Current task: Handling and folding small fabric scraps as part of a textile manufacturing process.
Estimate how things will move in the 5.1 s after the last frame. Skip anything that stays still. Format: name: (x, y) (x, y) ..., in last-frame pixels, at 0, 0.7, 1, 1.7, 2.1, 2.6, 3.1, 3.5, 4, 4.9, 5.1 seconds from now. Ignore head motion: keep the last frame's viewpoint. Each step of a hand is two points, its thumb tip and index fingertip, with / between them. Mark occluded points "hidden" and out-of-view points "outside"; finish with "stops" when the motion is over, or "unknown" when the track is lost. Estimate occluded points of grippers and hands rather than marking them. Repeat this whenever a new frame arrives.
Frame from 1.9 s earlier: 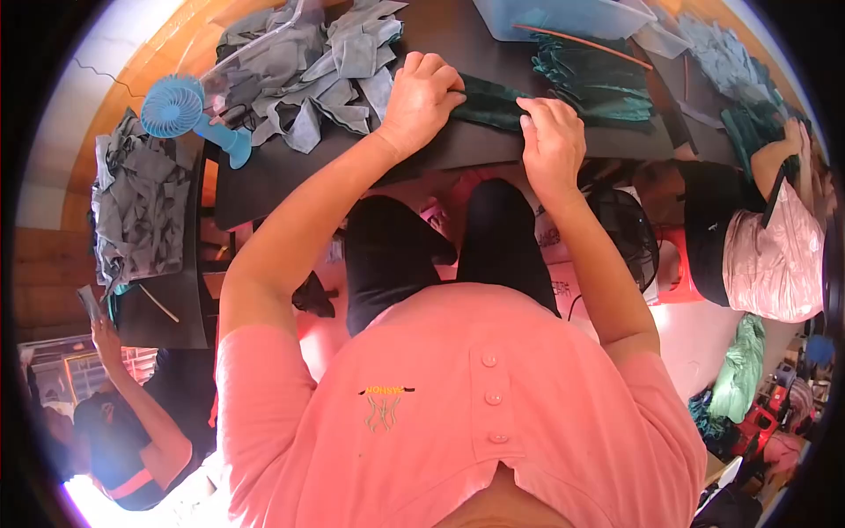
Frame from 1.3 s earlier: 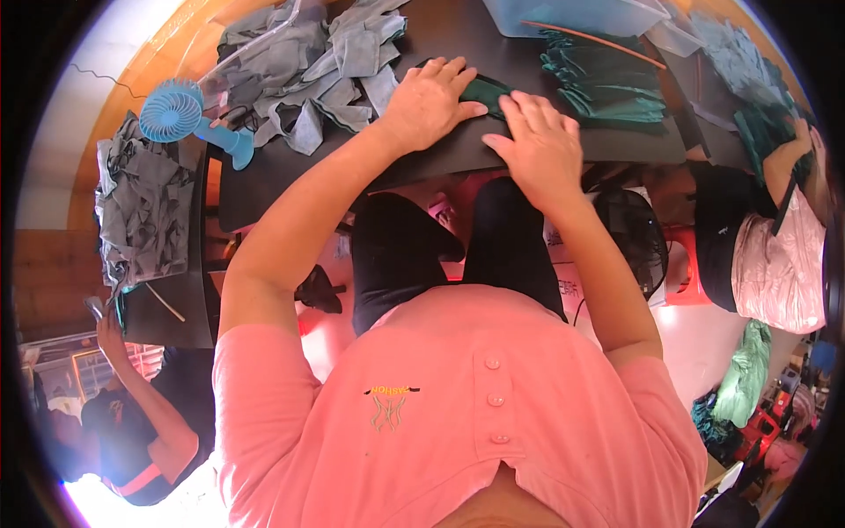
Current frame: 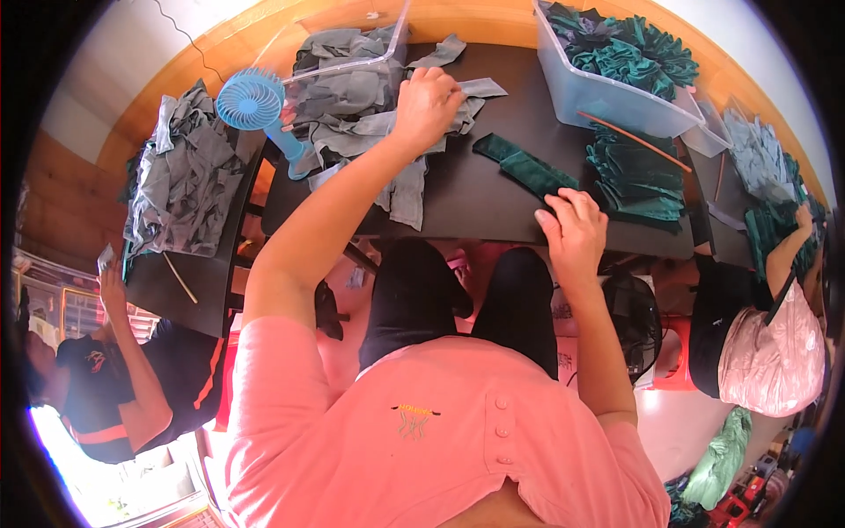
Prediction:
grey-blue fabric strip: (440, 54) (463, 71) (486, 104) (460, 262) (501, 328) (558, 299) (527, 286) (511, 281) (494, 292) stops
left hand: (463, 95)/(455, 95) (460, 76)/(455, 73) (467, 103)/(470, 90) (458, 232)/(474, 271) (501, 287)/(500, 333) (550, 326)/(551, 290) (520, 288)/(516, 281) (508, 282)/(504, 278) (493, 293)/(492, 288) (485, 292)/(483, 289) (487, 293)/(485, 292)
right hand: (543, 215)/(553, 197) (542, 215)/(550, 193) (541, 215)/(549, 194) (504, 255)/(520, 181) (545, 322)/(525, 284) (599, 278)/(583, 260) (556, 283)/(558, 260) (526, 288)/(527, 280) (506, 290)/(504, 288) stops

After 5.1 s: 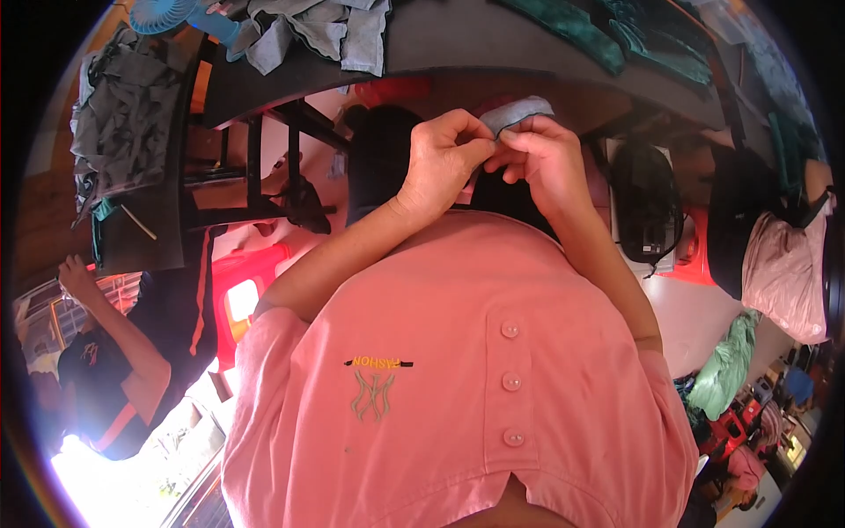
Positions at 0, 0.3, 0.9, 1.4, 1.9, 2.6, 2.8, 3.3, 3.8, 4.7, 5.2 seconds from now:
grey-blue fabric strip: (498, 128) (498, 129) (495, 126) (516, 124) (522, 139) (509, 130) (505, 138) (503, 150) (516, 137) (496, 172) (478, 162)
left hand: (489, 144)/(487, 144) (488, 144)/(486, 144) (489, 145)/(483, 143) (505, 145)/(501, 134) (512, 157)/(505, 154) (502, 161)/(500, 160) (496, 151)/(495, 153) (498, 159)/(496, 158) (517, 168)/(505, 161) (506, 173)/(503, 169) (479, 165)/(475, 159)
right hand: (509, 133)/(506, 135) (509, 134)/(505, 135) (509, 135)/(501, 137) (525, 141)/(518, 144) (545, 137)/(542, 142) (520, 150)/(519, 135) (515, 151)/(518, 134) (519, 156)/(523, 139) (528, 151)/(536, 133) (517, 163)/(526, 139) (499, 160)/(495, 141)

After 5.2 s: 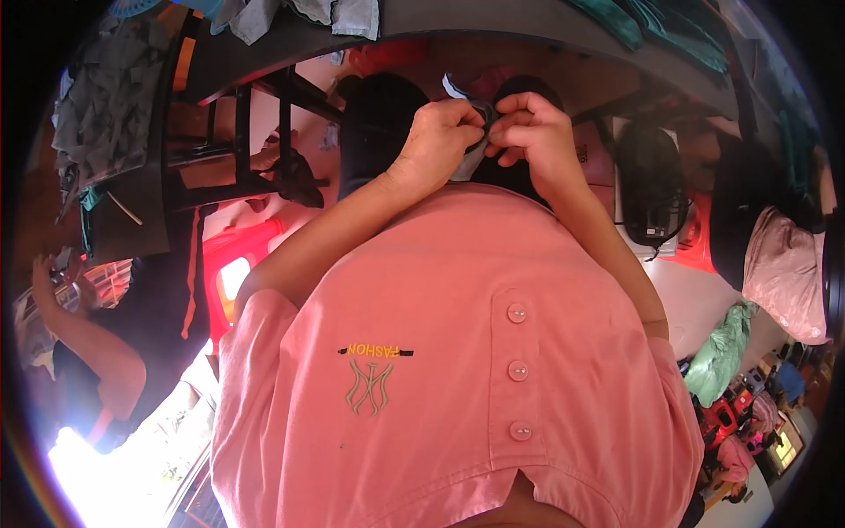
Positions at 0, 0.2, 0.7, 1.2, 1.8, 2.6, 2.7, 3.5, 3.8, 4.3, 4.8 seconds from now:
grey-blue fabric strip: (479, 132) (482, 130) (485, 139) (483, 141) (491, 174) (524, 190) (524, 189) (523, 173) (529, 180) (518, 175) (479, 181)
left hand: (480, 135)/(475, 129) (478, 134)/(477, 129) (484, 143)/(486, 141) (487, 128)/(487, 126) (494, 138)/(498, 139) (508, 214)/(511, 204) (508, 213)/(510, 202) (525, 179)/(519, 171) (525, 187)/(522, 184) (521, 184)/(511, 178) (477, 174)/(476, 176)
right hand: (502, 131)/(498, 111) (500, 135)/(496, 113) (504, 139)/(506, 119) (602, 259)/(581, 233) (531, 166)/(521, 156) (543, 179)/(531, 181) (544, 175)/(532, 178) (542, 172)/(534, 175) (548, 180)/(541, 180) (533, 176)/(525, 181) (500, 181)/(492, 187)

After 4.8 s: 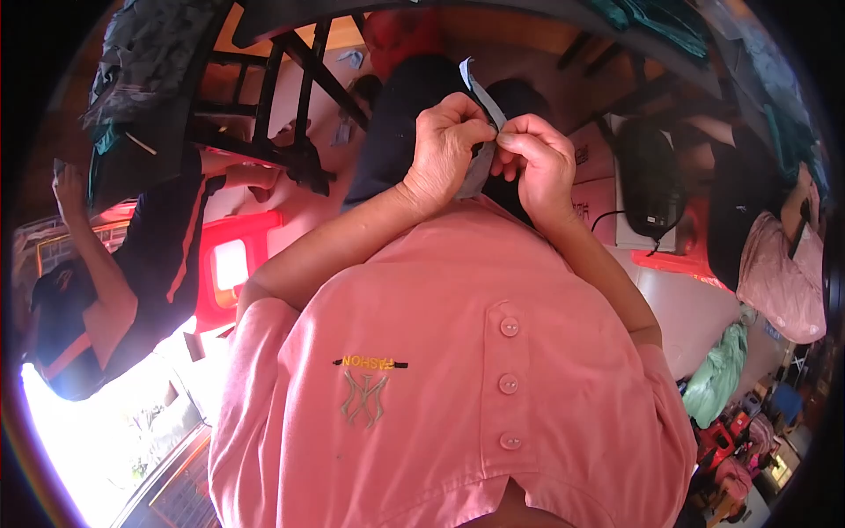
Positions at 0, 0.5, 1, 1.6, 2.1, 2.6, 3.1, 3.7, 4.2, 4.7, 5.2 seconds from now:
grey-blue fabric strip: (490, 135) (508, 148) (512, 156) (523, 140) (531, 138) (527, 139) (526, 142) (526, 141) (509, 128) (522, 129) (524, 137)
left hand: (489, 127)/(487, 130) (509, 139)/(507, 141) (514, 142)/(512, 148) (525, 133)/(515, 137) (531, 122)/(527, 130) (528, 128)/(523, 132) (529, 140)/(521, 140) (525, 134)/(529, 141) (508, 124)/(516, 124) (513, 130)/(521, 131) (522, 139)/(525, 139)
right hand: (510, 135)/(502, 143) (526, 148)/(520, 155) (523, 154)/(520, 160) (540, 139)/(533, 144) (543, 132)/(537, 136) unknown

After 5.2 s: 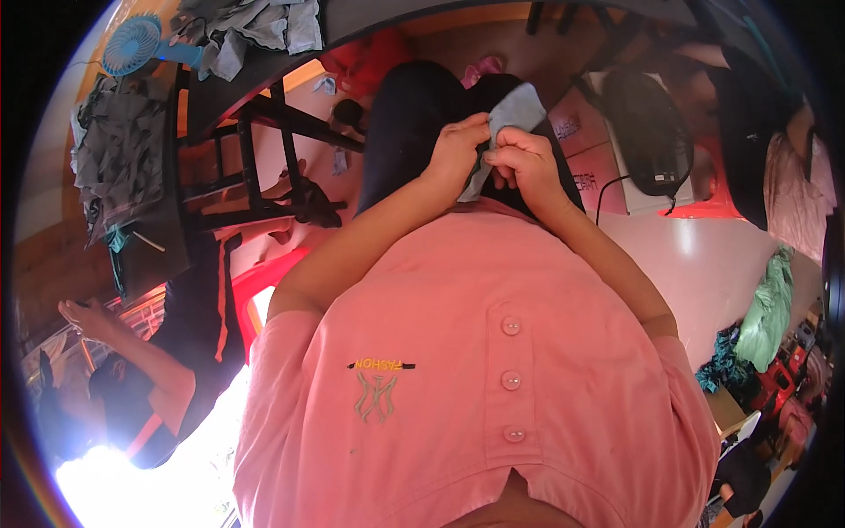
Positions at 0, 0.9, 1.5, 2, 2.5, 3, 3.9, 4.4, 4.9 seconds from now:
grey-blue fabric strip: (495, 135) (468, 128) (487, 128) (493, 134) (484, 137) (483, 150) (485, 151) (485, 161) (485, 142)
left hand: (494, 137)/(498, 135) (465, 122)/(477, 107) (481, 135)/(487, 127) (482, 143)/(487, 131) (472, 137)/(489, 120) (474, 151)/(487, 140) (481, 146)/(493, 139) (491, 165)/(500, 160) (477, 149)/(491, 134)
right hand: (493, 155)/(504, 167) (477, 129)/(477, 116) (493, 139)/(494, 140) (489, 167)/(488, 166) (493, 157)/(497, 158) (499, 147)/(502, 145) (498, 149)/(501, 146) (495, 159)/(496, 155) (497, 146)/(503, 140)

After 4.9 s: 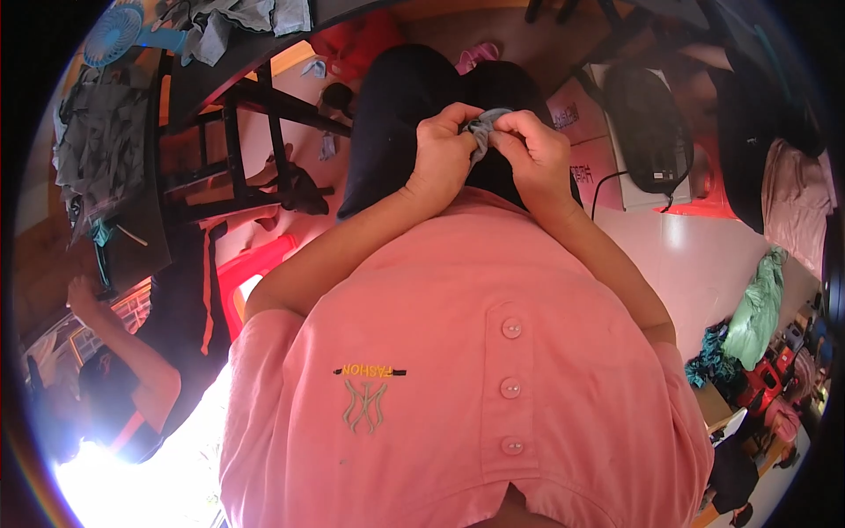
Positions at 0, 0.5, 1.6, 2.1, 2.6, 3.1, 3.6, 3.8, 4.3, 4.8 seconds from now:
grey-blue fabric strip: (482, 131) (481, 144) (481, 148) (476, 144) (478, 151) (481, 156) (481, 159) (476, 154) (471, 146) (464, 136)
left hand: (473, 137)/(488, 122) (470, 146)/(484, 138) (472, 149)/(490, 142) (469, 148)/(487, 138) (471, 147)/(485, 141) (470, 157)/(490, 147) (470, 164)/(488, 157) (469, 153)/(483, 148) (467, 146)/(483, 136) (456, 136)/(474, 124)
right hand: (494, 135)/(501, 129) (499, 153)/(505, 149) (506, 140)/(504, 141) (493, 151)/(500, 143) (507, 143)/(504, 141) (506, 150)/(506, 147) (502, 150)/(505, 133) (496, 142)/(501, 131) (488, 134)/(490, 132) (482, 126)/(484, 128)

